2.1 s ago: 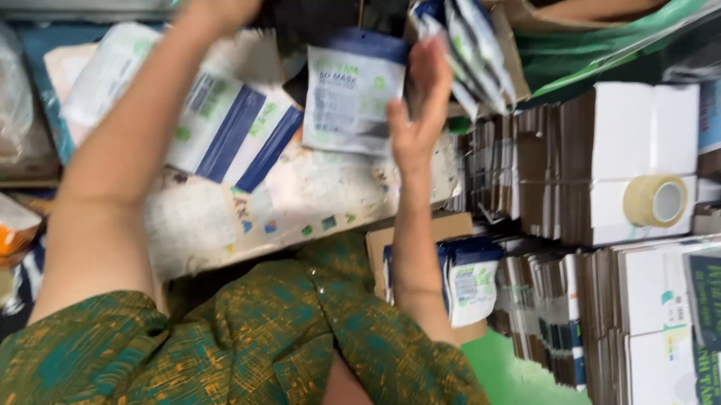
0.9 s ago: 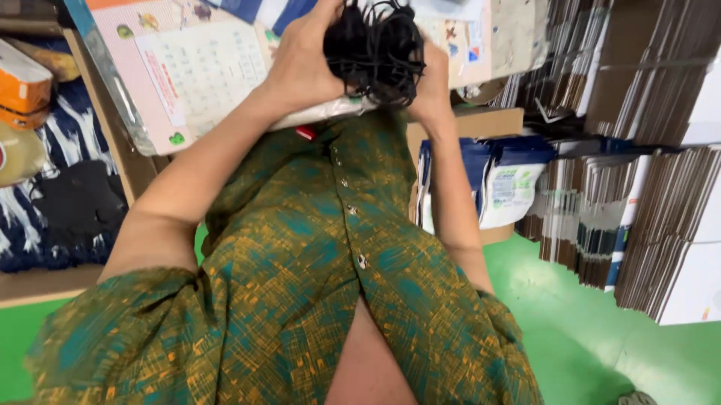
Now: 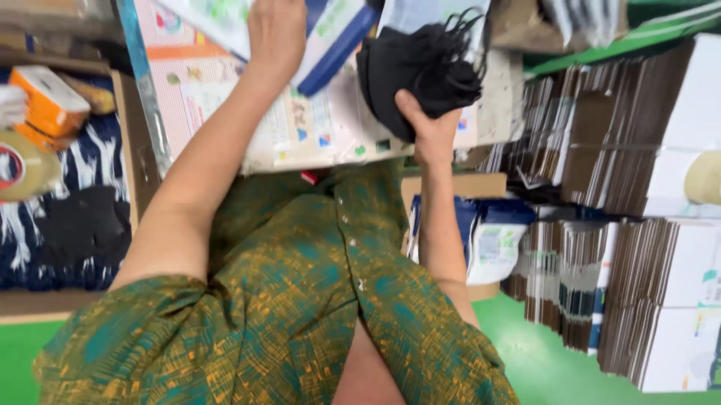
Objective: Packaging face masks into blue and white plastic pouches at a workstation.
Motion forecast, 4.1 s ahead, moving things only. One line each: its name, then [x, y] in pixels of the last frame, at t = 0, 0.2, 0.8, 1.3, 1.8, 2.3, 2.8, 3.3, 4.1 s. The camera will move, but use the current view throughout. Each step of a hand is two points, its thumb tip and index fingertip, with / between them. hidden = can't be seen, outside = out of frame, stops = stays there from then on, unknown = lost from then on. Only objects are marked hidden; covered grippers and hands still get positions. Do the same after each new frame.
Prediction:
stack of black face masks: [417, 73] [389, 49] [374, 11] hidden hidden hidden hidden hidden hidden
blue and white plastic pouch: outside outside [307, 14] [374, 71] [393, 62] [411, 62] outside hidden hidden
right hand: [400, 93]/[426, 69] [374, 79]/[390, 53] [366, 28]/[379, 7] [416, 82]/[416, 73] [463, 74]/[475, 40] [477, 59]/[490, 61] [670, 3]/outside [564, 72]/outside [428, 105]/[464, 80]

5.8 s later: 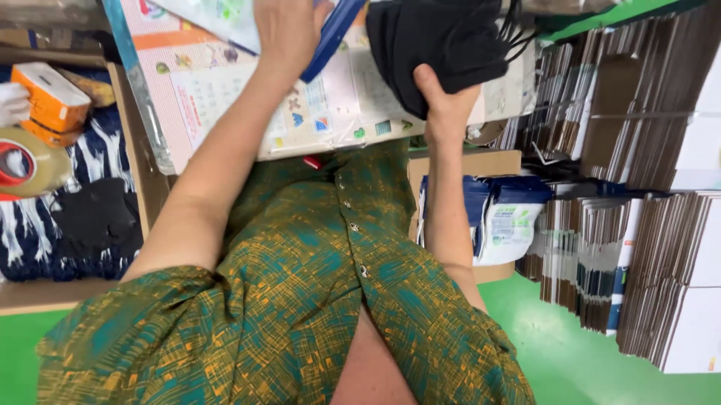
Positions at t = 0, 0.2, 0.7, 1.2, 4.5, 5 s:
stack of black face masks: [439, 51] [412, 43] [371, 17] [413, 89] hidden hidden
stack of black face masks: hidden hidden hidden hidden [367, 16] [336, 26]
blue and white plastic pouch: [225, 18] outside outside [389, 91] hidden hidden
left hand: [327, 3]/outside [318, 3]/outside outside [392, 72]/[401, 22] [336, 20]/[341, 8] [300, 31]/[302, 16]
right hand: [421, 71]/[454, 47] [397, 70]/[421, 48] [370, 44]/[398, 12] [395, 96]/[400, 79] outside outside

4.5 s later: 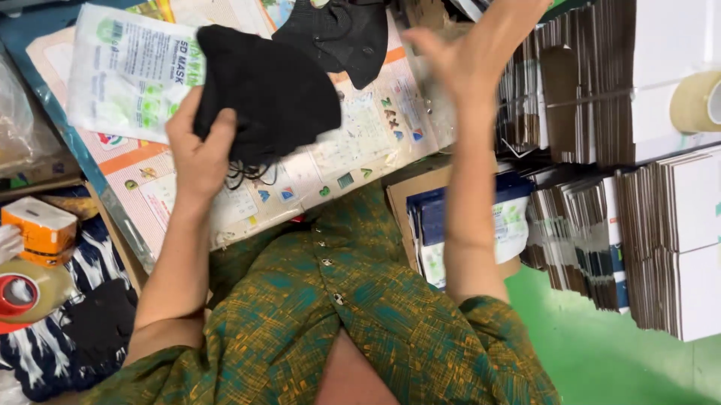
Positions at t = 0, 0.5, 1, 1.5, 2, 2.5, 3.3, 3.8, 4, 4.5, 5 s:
stack of black face masks: [266, 99] [241, 114] [320, 100] [493, 148] [322, 90] [323, 127] [339, 64] [287, 43] [243, 71] hidden hidden
blue and white plastic pouch: [141, 77] [141, 77] [141, 77] [141, 77] [141, 77] [141, 77] [157, 109] [213, 60] [181, 52] [271, 129] [306, 101]
left hand: [237, 113]/[239, 100] [208, 130]/[208, 115] [288, 117]/[290, 102] [276, 133]/[278, 103] [315, 121]/[298, 94] [321, 145]/[294, 99] [213, 62]/[215, 62] [198, 50]/[182, 25] [240, 66]/outside [304, 128]/[285, 53] [313, 91]/[322, 77]
right hand: [391, 36]/outside outside unknown

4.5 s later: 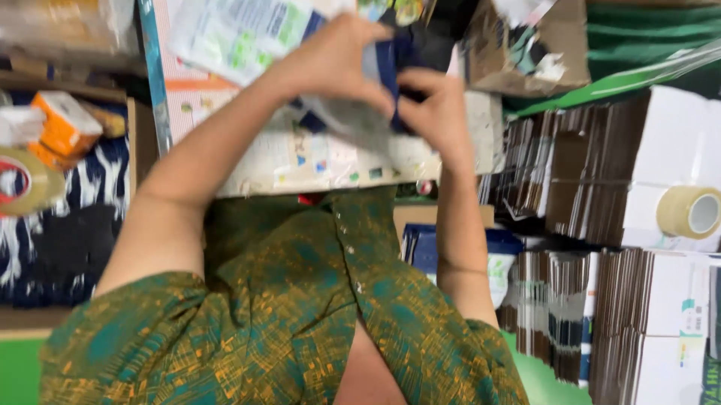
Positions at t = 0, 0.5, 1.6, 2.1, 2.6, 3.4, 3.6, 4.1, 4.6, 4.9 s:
stack of black face masks: hidden hidden hidden hidden hidden [400, 91] [388, 93] [385, 93] [388, 108] [389, 130]
blue and white plastic pouch: [358, 99] [391, 82] [387, 64] outside hidden hidden hidden hidden hidden hidden
left hand: [388, 108]/[403, 37] [401, 82]/[414, 73] [418, 44]/[412, 40] unknown
right hand: [400, 100]/[400, 83] [424, 76]/[432, 82] [430, 61]/[441, 70] outside [512, 16]/outside [429, 86]/[442, 70] [418, 88]/[430, 75] [417, 99]/[455, 76] [379, 126]/[398, 100] [375, 129]/[400, 83]

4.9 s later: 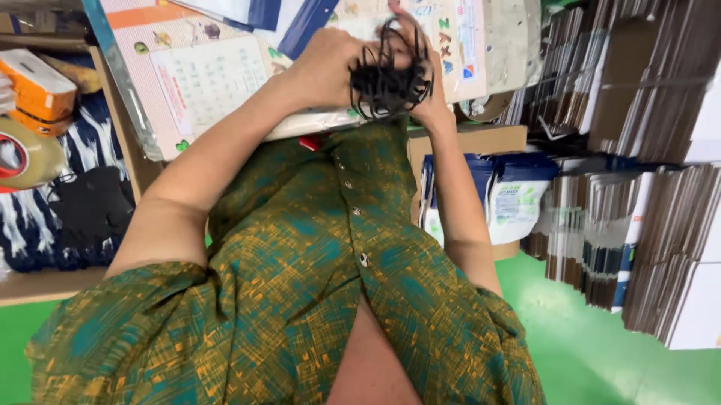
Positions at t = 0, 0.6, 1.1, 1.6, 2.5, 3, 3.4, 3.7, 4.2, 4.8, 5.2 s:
stack of black face masks: [390, 81] outside outside outside outside hidden hidden hidden hidden hidden hidden
stack of black face masks: hidden hidden hidden hidden hidden hidden hidden hidden hidden outside [511, 25]
blue and white plastic pouch: [237, 11] outside outside outside [323, 87] [347, 95] [342, 99] [273, 80] hidden hidden hidden
left hand: [380, 93]/[380, 63] outside outside outside [385, 46]/outside [398, 50]/[397, 10] [417, 44]/[391, 31] [408, 4]/[376, 6] unknown
right hand: [373, 80]/[400, 16] [393, 31]/[410, 9] [353, 27]/[357, 7] outside [411, 48]/[422, 30] [418, 52]/[413, 37] [431, 36]/[448, 53] [423, 3]/[440, 14] outside outside outside

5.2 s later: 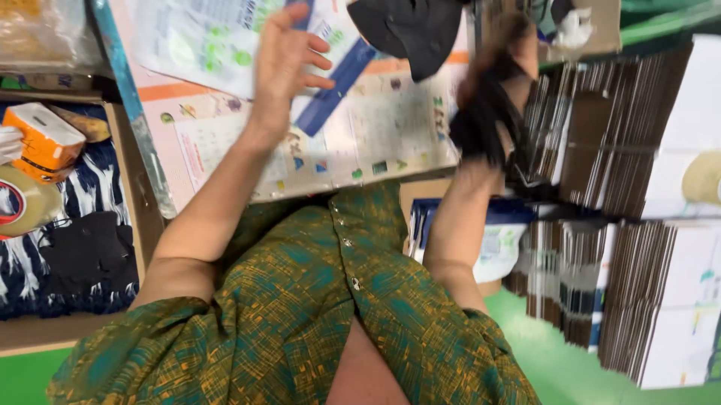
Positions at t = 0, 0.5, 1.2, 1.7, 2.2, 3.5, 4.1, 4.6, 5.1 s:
stack of black face masks: [491, 107] [394, 83] [397, 126] [423, 61] [385, 56] [393, 45] hidden hidden hidden
blue and white plastic pouch: [208, 39] [208, 39] [208, 39] [222, 1] [213, 8] [290, 47] [339, 126] [372, 109] [394, 118]
left hand: [306, 44]/[307, 10] [382, 109]/[382, 79] [370, 125]/[420, 87] [311, 40]/[295, 18] [316, 36]/[314, 40] [381, 60]/[407, 2] [381, 98]/[384, 39] [399, 83]/[404, 50] [414, 76]/[412, 65]
right hand: [457, 48]/[497, 3] [420, 102]/[506, 52] [382, 104]/[408, 47] [402, 86]/[413, 69] [372, 86]/[377, 67] [386, 79]/[391, 54] [402, 102]/[400, 92] [422, 88]/[432, 64] [441, 80]/[447, 87]

